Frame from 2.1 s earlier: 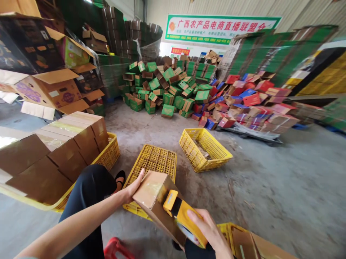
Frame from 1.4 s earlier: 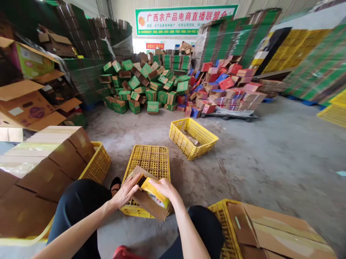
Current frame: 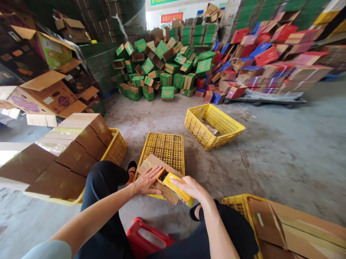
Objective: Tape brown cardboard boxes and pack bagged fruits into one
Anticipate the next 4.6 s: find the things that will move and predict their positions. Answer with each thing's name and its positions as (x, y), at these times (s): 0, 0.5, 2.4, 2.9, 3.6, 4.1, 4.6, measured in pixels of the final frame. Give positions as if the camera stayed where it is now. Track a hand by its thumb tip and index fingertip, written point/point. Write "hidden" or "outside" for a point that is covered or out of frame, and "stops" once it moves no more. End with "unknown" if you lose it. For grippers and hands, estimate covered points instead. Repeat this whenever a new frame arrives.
small brown cardboard box: (158, 178) (160, 178) (159, 169) stops
yellow tape dispenser: (176, 187) (181, 191) (189, 199) (187, 198) (196, 209) (202, 216) (194, 209)
left hand: (161, 196)/(163, 170) (163, 202)/(166, 175) (161, 194)/(168, 172) (166, 202)/(174, 178) (173, 209)/(179, 183) (171, 210)/(178, 184) (173, 206)/(179, 184)
right hand: (173, 179)/(178, 189) (176, 182)/(182, 193) (184, 187)/(187, 198) (185, 191)/(189, 201) unknown

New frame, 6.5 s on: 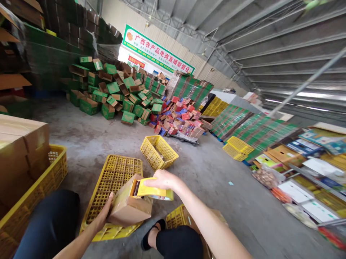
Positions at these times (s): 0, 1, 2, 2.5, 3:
yellow tape dispenser: (152, 189) (152, 195) (157, 204) (161, 209) (160, 209)
left hand: (113, 192)/(119, 200) (122, 204)/(128, 188) (128, 216)/(137, 194) (128, 219)/(139, 198) (130, 208)/(143, 198)
right hand: (146, 184)/(155, 192) (149, 187)/(152, 199) (159, 198)/(161, 206) (163, 203)/(166, 211) (163, 202)/(164, 210)

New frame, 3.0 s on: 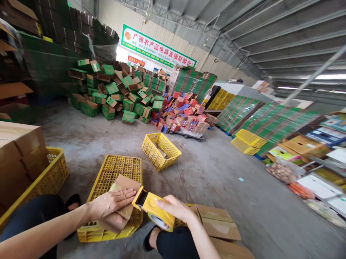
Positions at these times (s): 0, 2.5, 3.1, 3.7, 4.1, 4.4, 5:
small brown cardboard box: (121, 203) (118, 187) (121, 189) (123, 192) (126, 195) (127, 198) (120, 196)
yellow tape dispenser: (155, 209) (151, 207) (156, 212) (167, 224) (155, 221) (149, 218) (148, 216)
left hand: (122, 208)/(137, 198) (114, 204)/(125, 190) (115, 209)/(127, 192) (116, 211)/(128, 194) (120, 218)/(135, 195) (128, 189)/(132, 173) (122, 171)/(117, 186)
right hand: (157, 202)/(159, 211) (156, 201)/(153, 211) (160, 208)/(157, 218) (168, 218)/(165, 228) (153, 215)/(155, 224) (145, 211)/(149, 221) (143, 210)/(148, 217)

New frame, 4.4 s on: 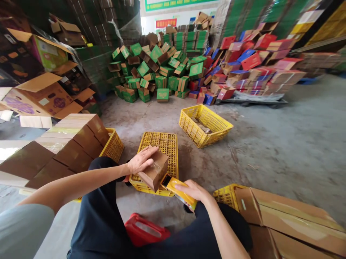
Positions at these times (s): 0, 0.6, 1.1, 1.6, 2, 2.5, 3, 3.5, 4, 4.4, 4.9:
small brown cardboard box: (154, 169) (151, 167) (148, 170) (152, 173) (155, 175) (157, 176) (156, 176) (157, 171) stops
yellow tape dispenser: (180, 191) (178, 189) (176, 187) (169, 179) (169, 178) (171, 178) (177, 183) (177, 180) (183, 183) (184, 185) (193, 192)
left hand: (152, 161)/(158, 148) (150, 146)/(148, 159) (137, 149)/(142, 163) unknown
right hand: (175, 184)/(181, 194) (173, 183)/(178, 190) (171, 180)/(178, 189) (163, 173)/(170, 181) (164, 170)/(170, 179) (166, 171)/(172, 180) (176, 179)/(182, 185) (174, 174)/(178, 183) (179, 178)/(183, 186) (181, 178)/(186, 188) (191, 186)/(193, 195)

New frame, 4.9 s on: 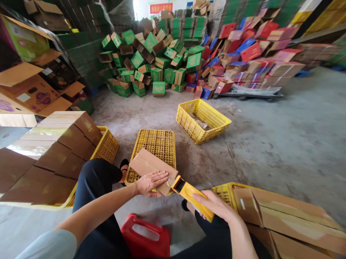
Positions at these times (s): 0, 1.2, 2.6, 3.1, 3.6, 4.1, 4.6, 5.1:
yellow tape dispenser: (192, 197) (205, 210) (190, 198) (185, 193) (189, 195) (185, 175) (166, 149) (155, 150)
left hand: (160, 198)/(168, 177) (165, 209)/(176, 187) (168, 210)/(177, 192) (167, 210)/(176, 190) (156, 177)/(159, 163) (139, 158)/(137, 154) (138, 158)/(137, 160) (138, 166)/(138, 156)
right hand: (191, 192)/(193, 200) (203, 204)/(204, 213) (183, 190)/(189, 200) (178, 185)/(182, 185) (186, 188)/(189, 189) (183, 170)/(185, 173) (165, 154)/(165, 152) (157, 155)/(159, 153)

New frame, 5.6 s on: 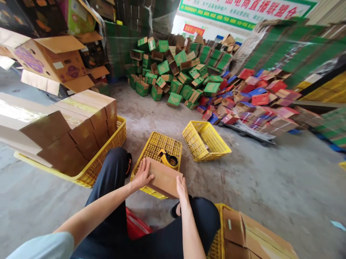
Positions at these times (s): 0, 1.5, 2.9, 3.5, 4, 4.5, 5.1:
left hand: (152, 176)/(149, 161) (155, 191)/(154, 176) (151, 184)/(148, 168) (153, 182)/(150, 167) (163, 199)/(164, 179) (158, 195)/(158, 174) (153, 185)/(147, 166)
right hand: (177, 176)/(180, 174) (163, 190)/(171, 184) (154, 178)/(156, 170) (177, 184)/(179, 179) unknown

